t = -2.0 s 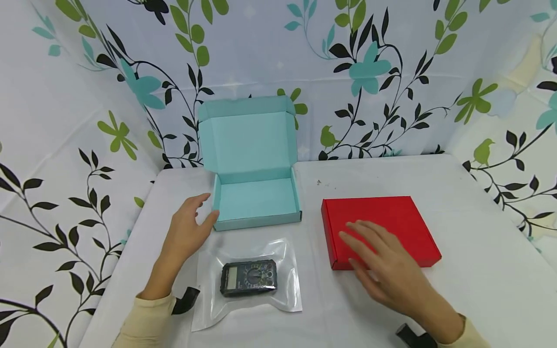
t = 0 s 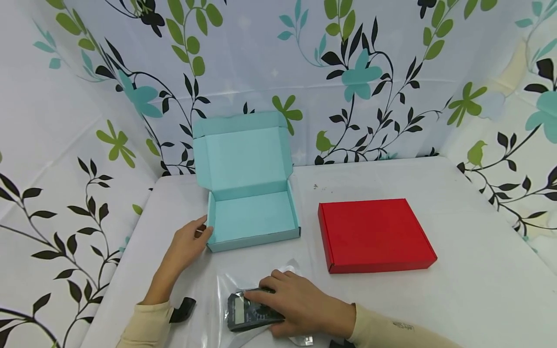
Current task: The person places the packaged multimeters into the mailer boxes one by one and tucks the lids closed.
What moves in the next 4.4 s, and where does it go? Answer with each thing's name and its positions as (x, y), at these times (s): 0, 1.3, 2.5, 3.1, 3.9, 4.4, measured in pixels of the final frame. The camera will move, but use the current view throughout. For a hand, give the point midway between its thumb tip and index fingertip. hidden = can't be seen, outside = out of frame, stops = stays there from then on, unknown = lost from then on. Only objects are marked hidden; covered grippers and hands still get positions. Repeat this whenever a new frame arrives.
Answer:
light blue mailer box: (252, 210) (258, 235) (257, 226) stops
multimeter in clear plastic bag: (256, 309) (261, 274) (257, 247) stops
left hand: (205, 221) (207, 259) (206, 254) stops
right hand: (251, 310) (260, 275) (257, 248) stops

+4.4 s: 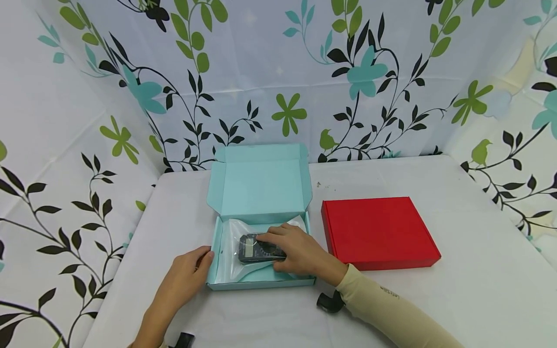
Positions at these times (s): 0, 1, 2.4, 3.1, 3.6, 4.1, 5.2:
left hand: (210, 250) (209, 209) (203, 209) (203, 211) (205, 213) (206, 215) (206, 224)
right hand: (261, 250) (293, 201) (305, 189) (304, 190) (303, 191) stops

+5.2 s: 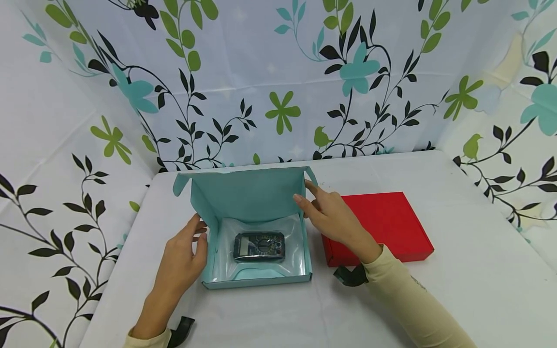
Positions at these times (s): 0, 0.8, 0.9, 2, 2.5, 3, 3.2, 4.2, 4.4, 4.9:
light blue mailer box: (255, 227) (255, 232) (255, 233) (255, 240) (256, 242) stops
left hand: (201, 224) (201, 230) (201, 231) (162, 212) (179, 224) (179, 233) (179, 236) (185, 254) (186, 258) (188, 263)
right hand: (294, 191) (296, 201) (297, 202) (293, 219) (308, 218) (310, 224) (310, 228) (309, 251) (309, 254) (311, 264)

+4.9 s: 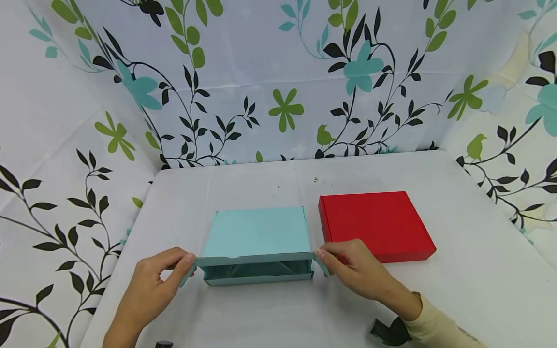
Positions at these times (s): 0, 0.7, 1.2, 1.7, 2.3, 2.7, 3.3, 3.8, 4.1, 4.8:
left hand: (191, 260) (198, 261) (197, 268) (196, 272) (200, 275) (202, 280) (206, 289) (205, 293) (206, 293) (208, 289)
right hand: (313, 262) (315, 266) (314, 267) (313, 270) (315, 275) (310, 282) stops

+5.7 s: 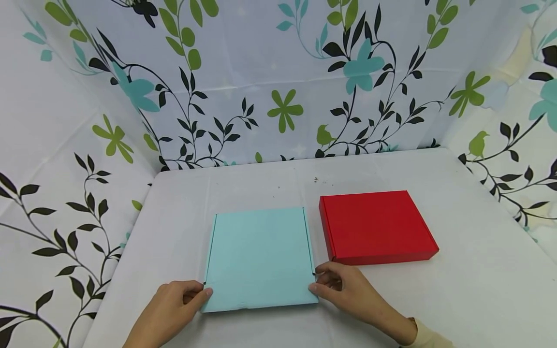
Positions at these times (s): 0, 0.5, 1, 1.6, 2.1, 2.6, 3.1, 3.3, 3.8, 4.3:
left hand: (208, 293) (209, 295) (209, 293) (210, 291) (210, 291) (209, 288) (220, 273) (225, 274) (226, 270) (226, 269)
right hand: (307, 280) (308, 281) (307, 280) (307, 275) (307, 274) (307, 274) (303, 266) stops

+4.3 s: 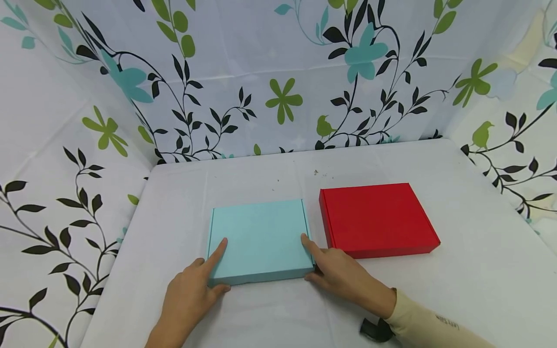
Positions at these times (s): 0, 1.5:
left hand: (224, 264) (244, 256)
right hand: (300, 258) (367, 209)

